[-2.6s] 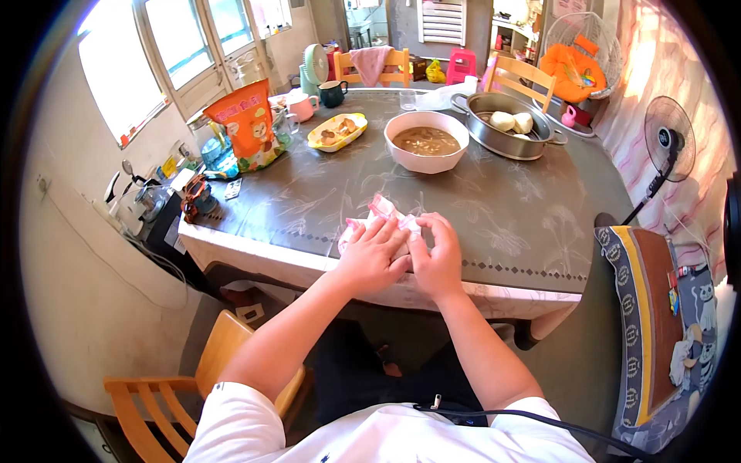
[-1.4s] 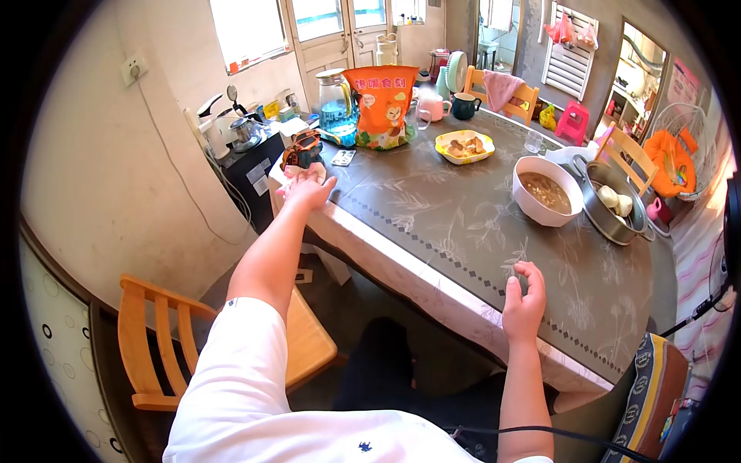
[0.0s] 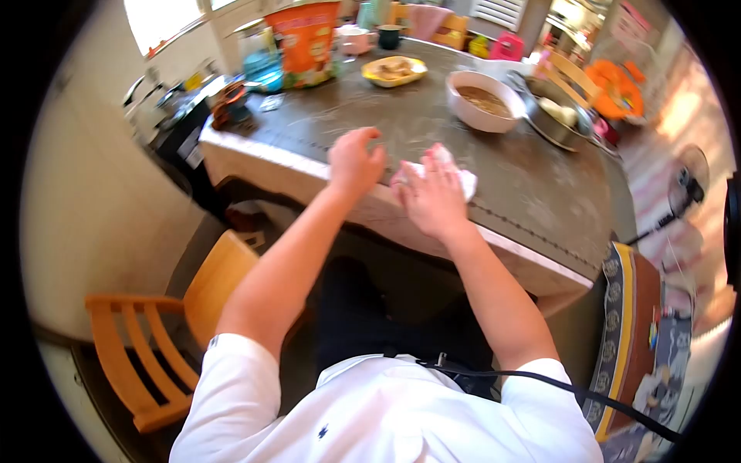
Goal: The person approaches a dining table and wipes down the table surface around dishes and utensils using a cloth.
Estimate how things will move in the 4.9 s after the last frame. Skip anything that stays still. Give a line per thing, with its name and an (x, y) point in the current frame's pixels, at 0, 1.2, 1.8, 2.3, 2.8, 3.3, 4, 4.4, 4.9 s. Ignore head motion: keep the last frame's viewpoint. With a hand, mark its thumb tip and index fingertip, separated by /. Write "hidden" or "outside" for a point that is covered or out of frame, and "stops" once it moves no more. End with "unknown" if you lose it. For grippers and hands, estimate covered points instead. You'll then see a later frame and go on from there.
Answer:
pink and white wiping cloth: (440, 177) (593, 231) (600, 187) (603, 228) (605, 179) (602, 172) (598, 169) (588, 130) (585, 128)
left hand: (377, 148)/(375, 135) (378, 153)/(369, 142) (367, 153)/(363, 140) (432, 154)/(433, 143) (571, 200)/(537, 169) (571, 199)/(539, 177) (576, 197)/(541, 179) (569, 203)/(537, 177) (567, 203)/(536, 178)
right hand: (408, 189)/(413, 164) (580, 232)/(588, 220) (597, 189)/(601, 181) (597, 238)/(607, 220) (599, 187)/(602, 171) (597, 178)/(594, 161) (597, 174)/(588, 159) (586, 138)/(583, 124) (585, 136)/(581, 122)

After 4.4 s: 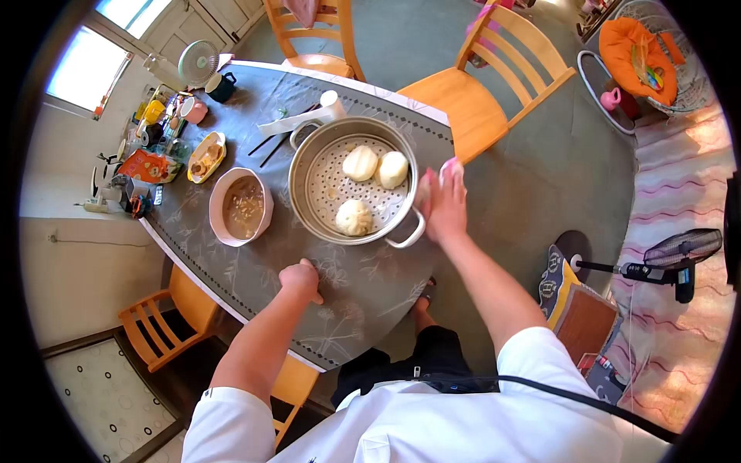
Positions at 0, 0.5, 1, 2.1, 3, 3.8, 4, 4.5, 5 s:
pink and white wiping cloth: (442, 185) (443, 179) (438, 227) (428, 123) (378, 101) (385, 112) (384, 110) (393, 113) (393, 113)
wooden chair with pink ribbon: (480, 93) (480, 93) (480, 93) (480, 93) (480, 93) (480, 93) (480, 93) (480, 93) (489, 79)
left hand: (322, 304)/(299, 271) (320, 304)/(299, 271) (321, 305)/(299, 270) (309, 289)/(303, 283) (449, 142)/(416, 162) (451, 142)/(411, 166) (451, 142)/(406, 164) (450, 145)/(416, 162) (450, 145)/(414, 163)
right hand: (428, 202)/(434, 176) (434, 194)/(440, 168) (432, 234)/(445, 209) (423, 113)/(417, 113) (384, 103)/(361, 97) (410, 120)/(387, 121) (410, 117)/(386, 115) (458, 64)/(445, 55) (539, 34)/(535, 46)

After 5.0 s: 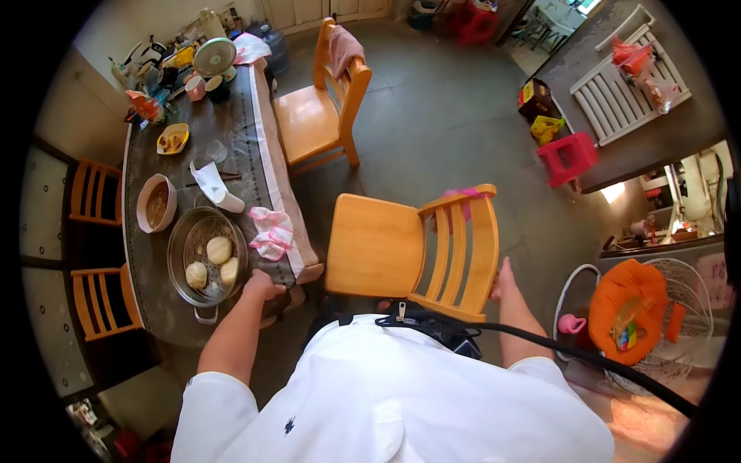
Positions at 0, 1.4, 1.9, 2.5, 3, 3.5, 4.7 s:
pink and white wiping cloth: (271, 233) (271, 233) (271, 233) (271, 233) (271, 233) (259, 205) (213, 144)
wooden chair with pink ribbon: (417, 252) (444, 197) (412, 175) (412, 175) hidden hidden hidden
left hand: (285, 290)/(254, 278) (286, 294)/(261, 286) (287, 293)/(260, 286) (289, 288)/(258, 287) (286, 283)/(258, 283) (289, 285)/(270, 282) (268, 253)/(259, 259)
right hand: (503, 254)/(488, 261) (523, 185)/(523, 191) (370, 137)/(371, 133) (259, 141)/(258, 146) (263, 176)/(263, 183) (285, 216)/(268, 220) (218, 156)/(207, 159)

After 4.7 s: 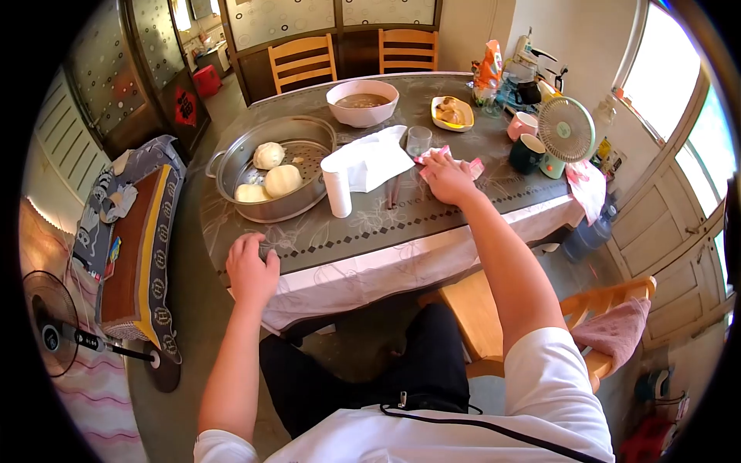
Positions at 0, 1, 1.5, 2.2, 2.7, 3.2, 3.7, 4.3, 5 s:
pink and white wiping cloth: (449, 164) (481, 161) (486, 160) (494, 163) (473, 174) (407, 198) (377, 223) (474, 187) (551, 192)
right hand: (429, 173)/(425, 159) (453, 162)/(461, 151) (464, 158)/(477, 146) (473, 163)/(484, 152) (453, 183)/(459, 165) (390, 220)/(391, 196) (352, 251)/(356, 221) (449, 195)/(455, 177) (539, 191)/(548, 182)

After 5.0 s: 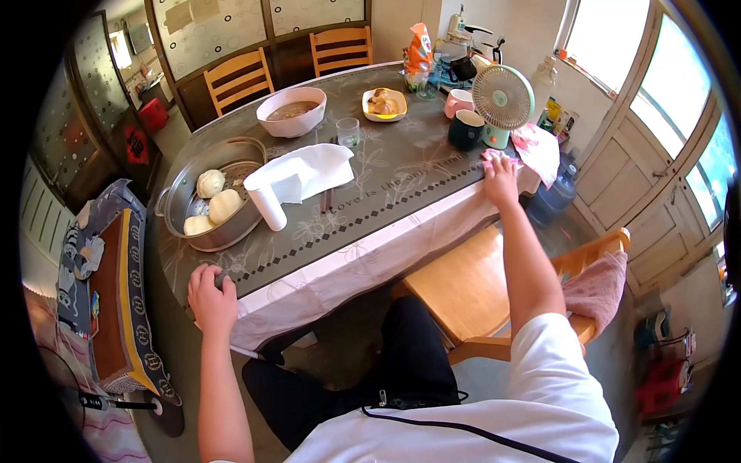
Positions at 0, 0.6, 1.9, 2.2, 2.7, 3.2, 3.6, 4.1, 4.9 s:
pink and white wiping cloth: (499, 163) (445, 196) (334, 262) (316, 272) (313, 282) stops
grey and pink floral tablecloth: (353, 203) (353, 203) (353, 203) (353, 203) (353, 203) (362, 214) (362, 212) (364, 210) (370, 217)
left hand: (224, 280)/(217, 273) (224, 279)/(217, 271) (236, 285)/(227, 273) (299, 298)/(293, 283) (285, 272)/(282, 265) (286, 274)/(282, 267) (285, 274)/(281, 269) (285, 274)/(281, 269) (279, 274)/(278, 269)
right hand: (486, 165)/(494, 154) (420, 204)/(443, 190) (323, 293)/(321, 258) (309, 307)/(295, 261) (411, 275)/(401, 275) (407, 271)/(391, 272) (421, 242)/(400, 246) (413, 233)/(401, 235) (441, 251)/(426, 242)

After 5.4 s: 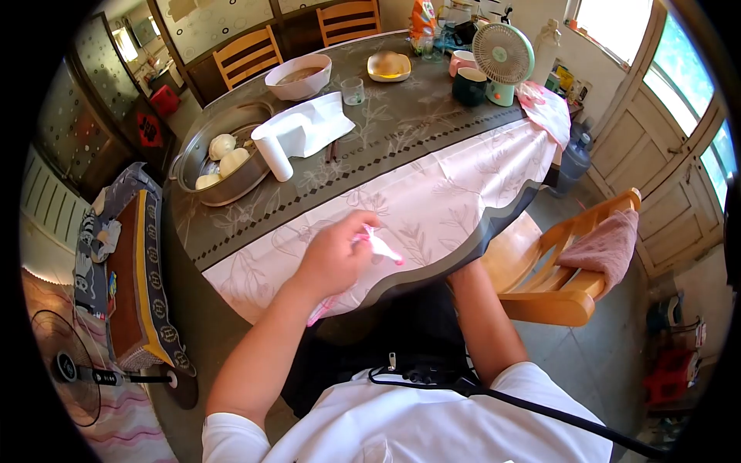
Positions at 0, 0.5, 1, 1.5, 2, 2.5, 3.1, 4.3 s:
pink and white wiping cloth: (365, 249) (375, 263) (363, 292) (366, 285) (345, 171) (335, 185) (425, 151) (342, 190)
grey and pink floral tablecloth: (376, 162) (375, 160) (373, 160) (370, 162) (328, 173) stops
left hand: (363, 244)/(370, 226) (404, 266)/(396, 246) (396, 280)/(386, 261) (388, 268)/(382, 255) (327, 157)/(324, 149) (307, 200)/(302, 187) (215, 230)/(209, 223) (205, 233)/(204, 229)
right hand: (455, 202)/(436, 191) (453, 201)/(434, 191) (448, 196)/(430, 189) (442, 198)/(424, 194) (464, 254)/(460, 253) (353, 186)/(354, 152) (403, 164)/(406, 146) (341, 217)/(322, 200)

